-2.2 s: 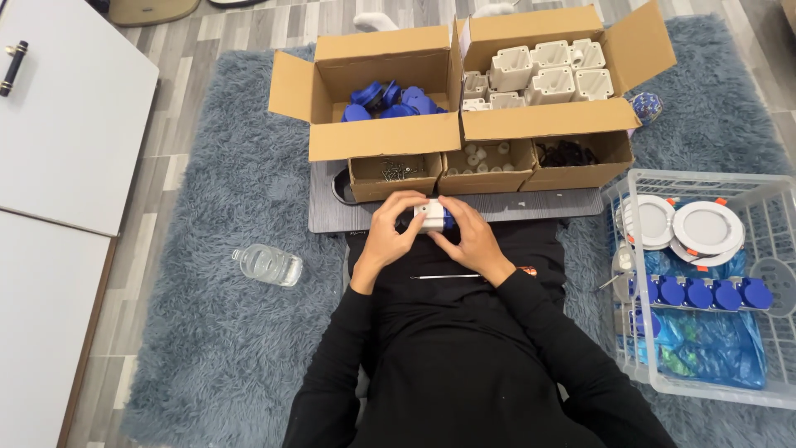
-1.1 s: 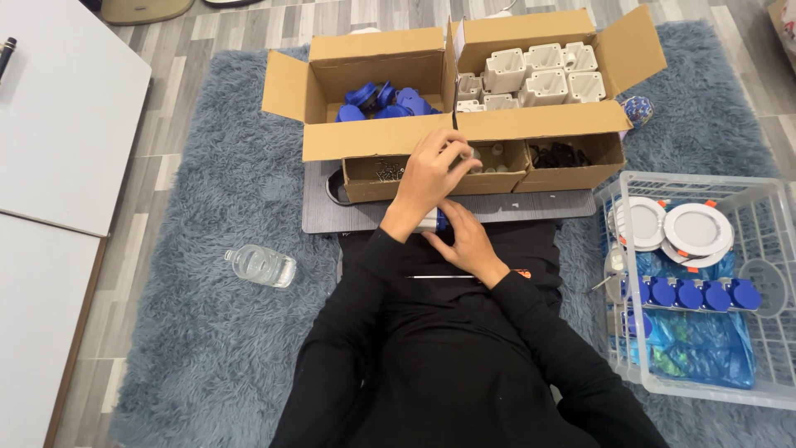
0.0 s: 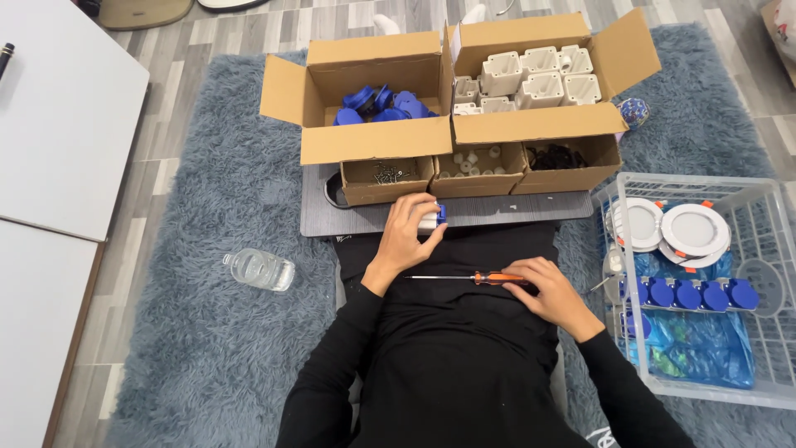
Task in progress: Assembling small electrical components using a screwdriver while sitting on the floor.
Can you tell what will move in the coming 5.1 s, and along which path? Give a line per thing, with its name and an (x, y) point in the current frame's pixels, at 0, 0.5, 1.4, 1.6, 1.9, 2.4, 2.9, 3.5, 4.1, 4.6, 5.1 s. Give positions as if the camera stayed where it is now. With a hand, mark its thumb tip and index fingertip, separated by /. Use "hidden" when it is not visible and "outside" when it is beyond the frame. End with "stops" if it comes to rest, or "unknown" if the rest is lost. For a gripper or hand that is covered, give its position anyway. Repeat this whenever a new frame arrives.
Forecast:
orange-handled screwdriver: (473, 277) (497, 269) (517, 239) (517, 239) (517, 240) (513, 241) (514, 240) (511, 237) (513, 241) (515, 242) (517, 235)
right hand: (507, 286)/(504, 274) (528, 274)/(525, 264) (561, 242)/(554, 235) (558, 241)/(552, 235) (556, 236)/(546, 233) (544, 243)/(536, 231) (540, 246)/(541, 232) (542, 238)/(537, 228) (547, 232)/(534, 236) (545, 244)/(540, 238) (542, 248)/(548, 229)

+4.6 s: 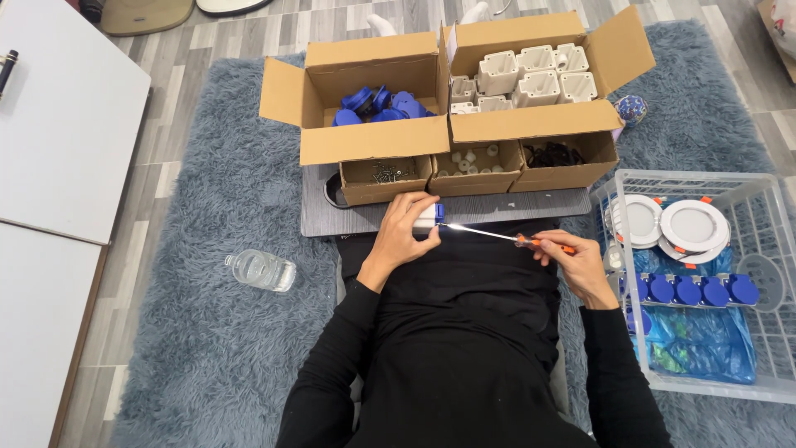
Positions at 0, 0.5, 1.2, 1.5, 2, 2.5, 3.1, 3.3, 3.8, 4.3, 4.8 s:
orange-handled screwdriver: (512, 239) (514, 232) (515, 233) (514, 238) (520, 234) (524, 232) (528, 227) (528, 222) (526, 217) (515, 233) (512, 233)
left hand: (437, 228)/(439, 197) (438, 226)/(439, 194) (438, 225)/(439, 194) (439, 226)/(440, 195) (444, 225)/(440, 193) (452, 220)/(452, 213) (406, 181)/(397, 184) (443, 224)/(434, 206) (436, 230)/(442, 203) (440, 234)/(438, 221) (440, 225)/(437, 223)
right hand: (542, 240)/(537, 235) (539, 244)/(545, 225) (544, 244)/(547, 229) (549, 232)/(540, 229) (551, 239)/(551, 231) (562, 237)/(559, 231) (564, 237)/(564, 228) (562, 236)/(563, 225) (565, 229)/(562, 216) (556, 233)/(550, 224) (551, 233)/(545, 226)

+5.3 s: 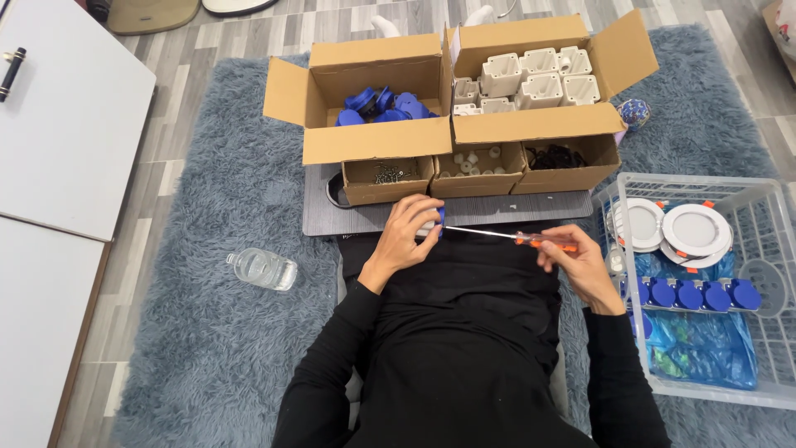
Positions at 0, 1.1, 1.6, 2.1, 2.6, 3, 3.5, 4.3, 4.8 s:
orange-handled screwdriver: (512, 236) (511, 238) (511, 238) (513, 237) (514, 235) (514, 237) (525, 233) (531, 230) (520, 224)
left hand: (441, 225)/(439, 221) (436, 230)/(441, 218) (438, 230)/(440, 217) (440, 229)/(440, 217) (441, 228)/(440, 216) (442, 227)/(441, 215) (453, 223)/(450, 204) (402, 183)/(384, 184) (442, 227)/(434, 194)
right hand: (544, 243)/(543, 229) (545, 231)/(538, 227) (546, 228)/(533, 230) (543, 239)/(539, 235) (542, 244)/(544, 234) (549, 233)/(538, 230) (562, 236)/(552, 230) (574, 231)/(559, 225) (567, 234)/(560, 220)

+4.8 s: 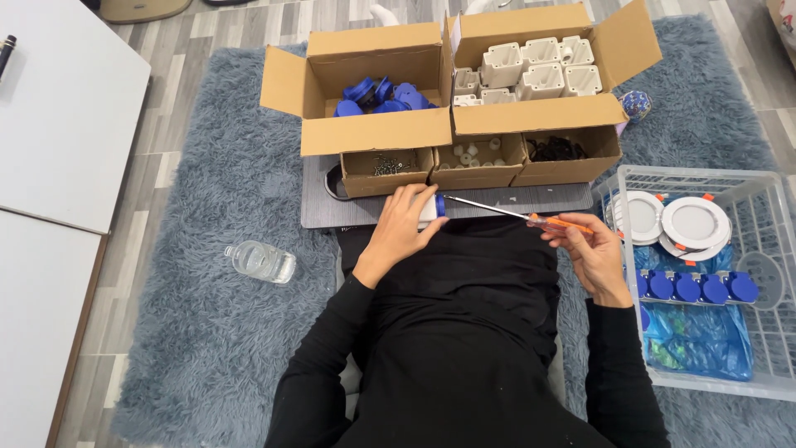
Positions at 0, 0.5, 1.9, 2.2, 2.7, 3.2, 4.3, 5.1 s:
orange-handled screwdriver: (522, 217) (524, 222) (522, 230) stops
left hand: (444, 219)/(436, 185) (445, 228)/(442, 209) (443, 221)/(446, 215) stops
right hand: (569, 227)/(563, 212) (578, 221)/(566, 214) (574, 222)/(563, 219) (571, 220)/(560, 217) (569, 220)/(559, 218) (557, 228)/(548, 224) (544, 237)/(549, 224) (549, 225)/(545, 218)

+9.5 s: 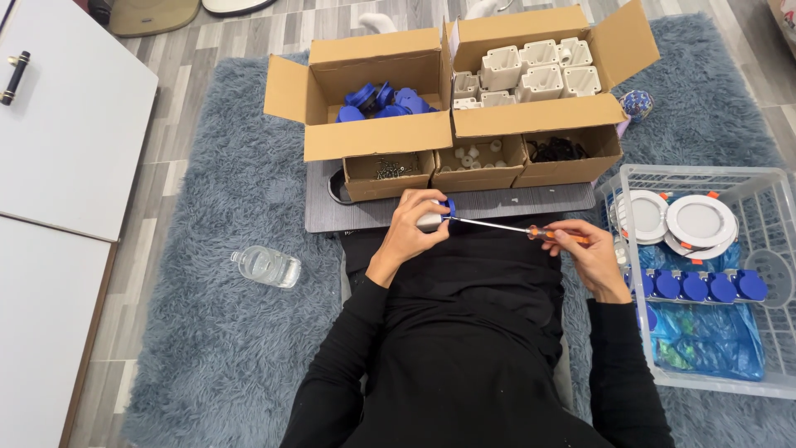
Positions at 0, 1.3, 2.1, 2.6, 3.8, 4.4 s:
left hand: (446, 222)/(449, 211) (407, 175)/(400, 180) (450, 227)/(446, 192) (457, 240)/(452, 217) (449, 229)/(449, 220) (449, 228)/(453, 219)
right hand: (556, 231)/(551, 224) (567, 231)/(559, 224) (569, 226)/(562, 214) (571, 223)/(563, 217) (563, 225)/(551, 222) (559, 224)/(538, 227)

